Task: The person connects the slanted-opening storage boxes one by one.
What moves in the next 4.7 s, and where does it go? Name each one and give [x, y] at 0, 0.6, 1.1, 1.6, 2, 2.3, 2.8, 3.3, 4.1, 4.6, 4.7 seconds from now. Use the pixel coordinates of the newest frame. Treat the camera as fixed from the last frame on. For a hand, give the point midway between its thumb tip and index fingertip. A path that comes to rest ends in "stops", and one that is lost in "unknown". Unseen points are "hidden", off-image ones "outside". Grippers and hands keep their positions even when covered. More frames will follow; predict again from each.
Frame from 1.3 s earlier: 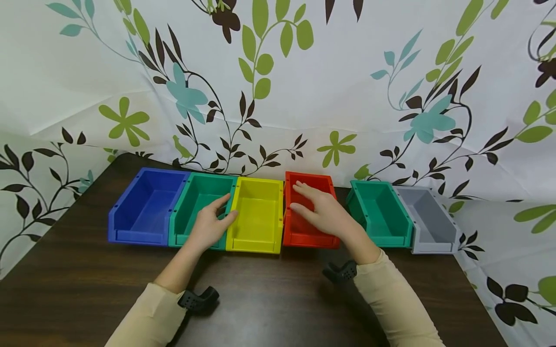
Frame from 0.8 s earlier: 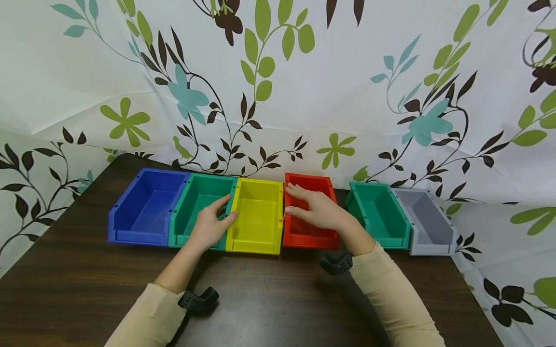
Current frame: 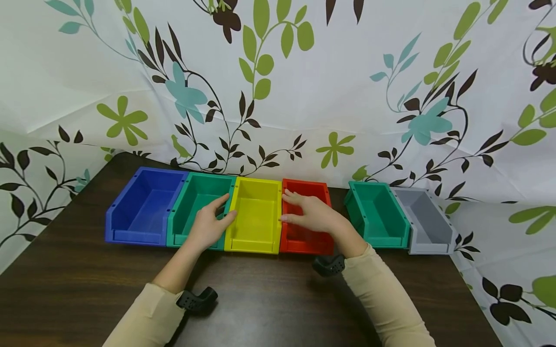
blue storage bin: [146, 205] [146, 205] [146, 205] [146, 205] [146, 205] [146, 205] [146, 206] [139, 206] [121, 204] [114, 205] [114, 204]
green storage bin: [200, 209] [200, 209] [200, 209] [200, 209] [200, 209] [200, 209] [199, 211] [192, 209] [175, 209] [169, 208] [168, 208]
yellow storage bin: [255, 215] [255, 215] [255, 215] [255, 215] [255, 215] [255, 215] [254, 215] [247, 215] [231, 213] [224, 212] [224, 212]
red storage bin: [306, 216] [306, 217] [307, 218] [306, 219] [307, 219] [307, 219] [306, 220] [299, 220] [283, 217] [276, 216] [276, 216]
green storage bin: [378, 214] [378, 214] [378, 214] [378, 214] [378, 214] [378, 214] [378, 214] [378, 214] [373, 212] [354, 207] [351, 207]
right hand: [279, 209] [278, 209] [278, 210] [282, 212] [301, 207] [318, 205] [360, 193] [385, 198] [379, 204] [373, 207] [370, 207]

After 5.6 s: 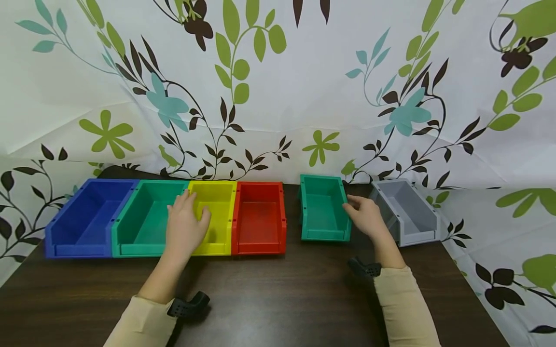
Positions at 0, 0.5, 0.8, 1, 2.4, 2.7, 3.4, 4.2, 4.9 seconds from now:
green storage bin: [325, 207] [324, 207] [324, 207] [323, 207] [315, 204] [313, 205] stops
left hand: [194, 202] [227, 210] stops
right hand: [346, 200] [344, 204] [344, 204] [344, 204] [337, 201] [336, 201] [334, 199] [331, 188] [287, 203]

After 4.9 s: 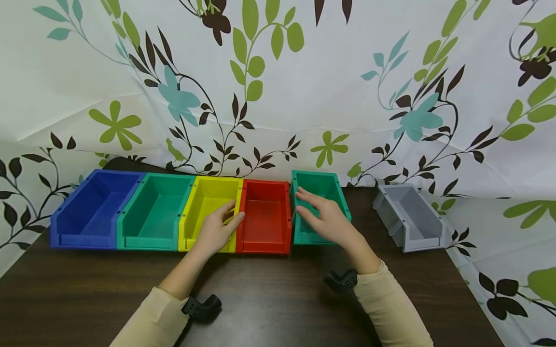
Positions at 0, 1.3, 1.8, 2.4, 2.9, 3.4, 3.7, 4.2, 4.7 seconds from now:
green storage bin: [319, 207] [318, 210] [317, 212] [316, 216] [315, 217] stops
right hand: [295, 203] [292, 205] [290, 208] [289, 213] [289, 213] [316, 206] [339, 204] [385, 204] [427, 207]

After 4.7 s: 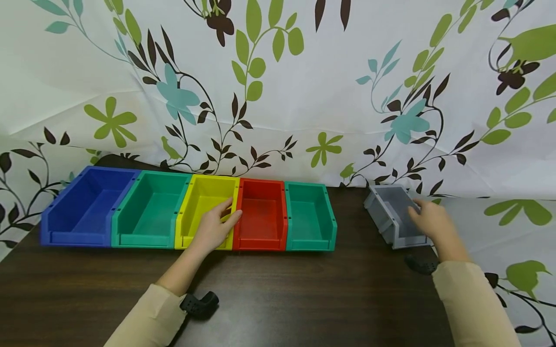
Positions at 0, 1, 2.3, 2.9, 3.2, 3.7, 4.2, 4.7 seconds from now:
gray storage bin: [399, 216] [397, 217] [377, 217] [368, 216] [366, 213] [364, 211] [361, 210] [358, 208]
left hand: [232, 206] [233, 206] [230, 205] [265, 202] [280, 206] stops
right hand: [415, 205] [422, 217] [400, 217] [390, 211] [389, 209] [386, 208] [383, 206] [381, 205]

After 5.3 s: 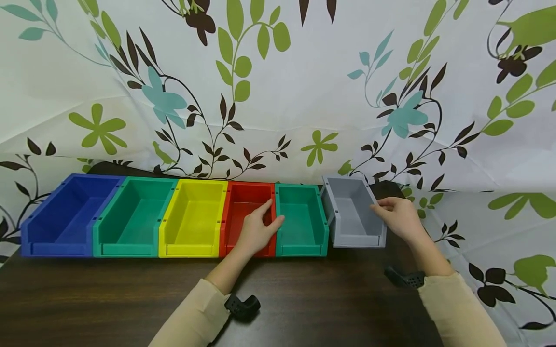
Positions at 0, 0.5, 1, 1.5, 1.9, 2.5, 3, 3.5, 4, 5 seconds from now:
right hand: [376, 206] [361, 192] [332, 199] [329, 200] [328, 201] [327, 205] [326, 207] stops

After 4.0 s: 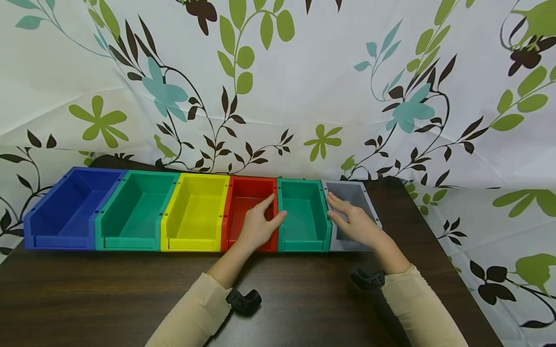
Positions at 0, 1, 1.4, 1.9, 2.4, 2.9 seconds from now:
blue storage bin: [76, 209] [76, 209] [76, 207] [88, 204] [109, 197] [125, 192]
green storage bin: [137, 211] [137, 211] [138, 210] [148, 206] [167, 199] [181, 194]
yellow storage bin: [195, 212] [195, 212] [196, 212] [205, 207] [221, 200] [233, 196]
red storage bin: [250, 213] [250, 213] [250, 213] [259, 209] [271, 202] [282, 198]
green storage bin: [303, 215] [303, 215] [303, 215] [309, 210] [320, 204] [328, 199]
gray storage bin: [351, 215] [350, 215] [351, 215] [358, 211] [366, 205] [373, 200]
left hand: [278, 203] [278, 202] [278, 203] [286, 199] [298, 191] [307, 187]
right hand: [328, 206] [327, 207] [322, 209] [329, 204] [339, 196] [349, 192]

